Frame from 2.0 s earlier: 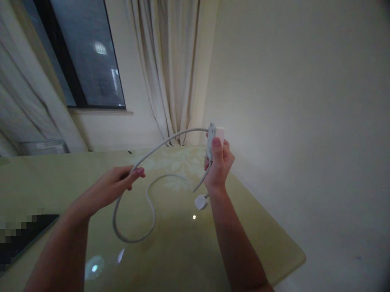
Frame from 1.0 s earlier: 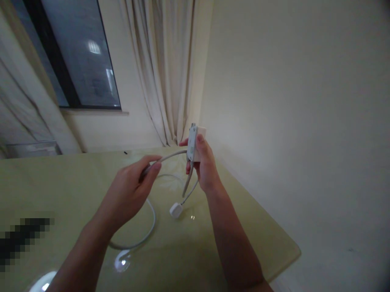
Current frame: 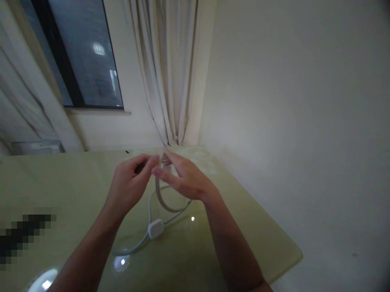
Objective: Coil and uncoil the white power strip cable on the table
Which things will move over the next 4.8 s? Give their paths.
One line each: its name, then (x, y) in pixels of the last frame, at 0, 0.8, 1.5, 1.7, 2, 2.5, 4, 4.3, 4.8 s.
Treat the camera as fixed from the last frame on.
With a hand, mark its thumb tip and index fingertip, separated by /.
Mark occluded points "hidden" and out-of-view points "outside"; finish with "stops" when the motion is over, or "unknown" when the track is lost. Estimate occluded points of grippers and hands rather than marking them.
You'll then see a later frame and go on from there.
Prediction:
white power strip with cable: (161, 195) (163, 186) (150, 194) (151, 191) (153, 167) (146, 159) (186, 204) (185, 205) (176, 194)
left hand: (159, 158)/(158, 166) (162, 168)/(166, 164) (168, 174)/(167, 186) (156, 174)/(158, 185) (111, 150)/(114, 159) (83, 157)/(77, 159) (165, 172)/(167, 173) (169, 171)/(170, 159) (169, 164)/(162, 159)
right hand: (152, 174)/(154, 153) (175, 145)/(169, 159) (182, 149)/(186, 167) (200, 141)/(204, 155) (248, 128)/(250, 139) (279, 124)/(278, 134) (205, 131)/(191, 149) (211, 134)/(191, 153) (194, 133)/(188, 146)

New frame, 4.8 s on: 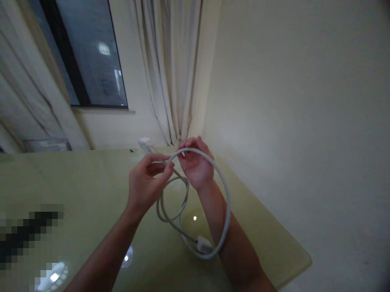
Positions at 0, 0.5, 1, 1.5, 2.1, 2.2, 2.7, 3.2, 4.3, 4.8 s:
white power strip with cable: (181, 195) (161, 192) (152, 168) (146, 175) (160, 171) (161, 174) (178, 176) (178, 184) (159, 183) (136, 187)
left hand: (174, 164)/(167, 159) (153, 151)/(144, 149) (133, 145)/(127, 143) (145, 161)/(155, 152) (165, 159)/(165, 148) (166, 161)/(168, 150) (170, 160)/(172, 157) (171, 161)/(163, 157) (140, 147)/(134, 146) (135, 147)/(129, 144)
right hand: (199, 133)/(193, 146) (177, 141)/(174, 146) (139, 208)/(149, 209) (166, 149)/(165, 159) (158, 154)/(159, 151) (162, 152)/(156, 158) (170, 157)/(163, 150) (168, 162)/(159, 155) (151, 191)/(147, 192) (154, 194)/(144, 185)

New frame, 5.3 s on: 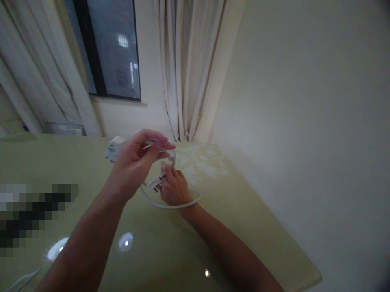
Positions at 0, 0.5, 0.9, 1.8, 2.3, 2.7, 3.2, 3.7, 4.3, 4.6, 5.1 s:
white power strip with cable: (154, 172) (160, 178) (187, 190) (186, 186) (166, 175) (159, 171) (177, 184) (187, 172) (177, 163) (181, 164) (175, 153)
left hand: (167, 141)/(165, 142) (164, 141)/(160, 138) (170, 144)/(169, 142) (185, 155)/(182, 156) (149, 134)/(141, 140) (143, 131)/(136, 139) (182, 155)/(180, 155) (176, 156)/(174, 161) (171, 145)/(164, 149) (176, 147)/(172, 147) (165, 140)/(165, 141)
right hand: (160, 182)/(161, 178) (168, 174)/(163, 166) (192, 149)/(193, 129) (205, 141)/(204, 129) (166, 173)/(163, 155) outside (185, 154)/(181, 154) (261, 141)/(260, 140) (177, 165)/(181, 160) (187, 153)/(185, 157) (189, 154)/(189, 149)

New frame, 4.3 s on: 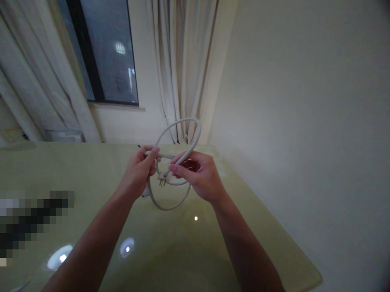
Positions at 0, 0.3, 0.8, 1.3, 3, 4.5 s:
white power strip with cable: (169, 166) (173, 167) (168, 156) (161, 169) (166, 190) (161, 194)
left hand: (163, 148)/(158, 152) (167, 150)/(165, 150) (157, 143)/(158, 145) (173, 162)/(175, 160) (135, 144)/(131, 133) (169, 162)/(170, 163)
right hand: (167, 168)/(172, 163) (177, 156)/(176, 160) (180, 157)/(181, 152) (214, 134)/(197, 141) (240, 130)/(236, 136) (171, 166)/(164, 156)

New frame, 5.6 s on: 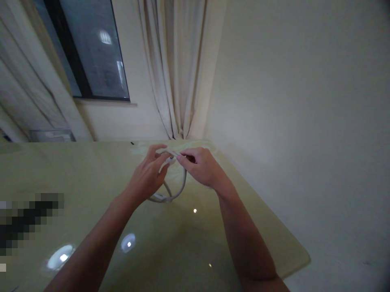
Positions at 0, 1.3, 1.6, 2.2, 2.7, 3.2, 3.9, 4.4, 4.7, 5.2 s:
white power strip with cable: (168, 178) (175, 185) (177, 187) (184, 189) (178, 180) (173, 187) (193, 184) (179, 182) (166, 183) (167, 180)
left hand: (168, 163)/(173, 158) (185, 171)/(188, 162) (187, 169)/(187, 174) (180, 178)/(175, 190) (169, 175)/(160, 184) (170, 187)/(152, 200) (190, 183)/(184, 194) (176, 182)/(174, 178) (152, 181)/(154, 177) (161, 174)/(157, 175)
right hand: (178, 156)/(182, 168) (188, 138)/(179, 155) (193, 136)/(188, 152) (202, 142)/(196, 150) (203, 140)/(200, 151) (221, 146)/(221, 156) (196, 158)/(196, 161) (179, 174)/(183, 158) (165, 163)/(165, 162) (183, 176)/(175, 183)

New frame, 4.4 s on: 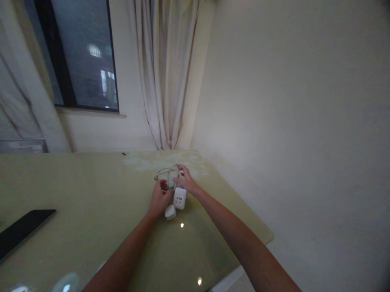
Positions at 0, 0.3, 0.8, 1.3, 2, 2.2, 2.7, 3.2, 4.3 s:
white power strip with cable: (172, 188) (161, 189) (162, 187) (119, 186) (108, 186) (106, 185) (109, 187) (109, 188) (157, 187)
left hand: (169, 188)/(167, 185) (147, 188)/(149, 184) (158, 180)/(152, 183) (98, 179)/(95, 183) (119, 187)/(114, 183) (113, 189)/(108, 187) (143, 190)/(139, 202) (140, 189)/(137, 192) (150, 183)/(153, 193)
right hand: (173, 180)/(176, 166) (161, 171)/(159, 170) (176, 182)/(169, 189) (173, 184)/(170, 189) (168, 191)/(167, 194) (168, 194)/(166, 195) (167, 193)/(166, 195) (167, 194)/(165, 196) (179, 179)/(171, 180)

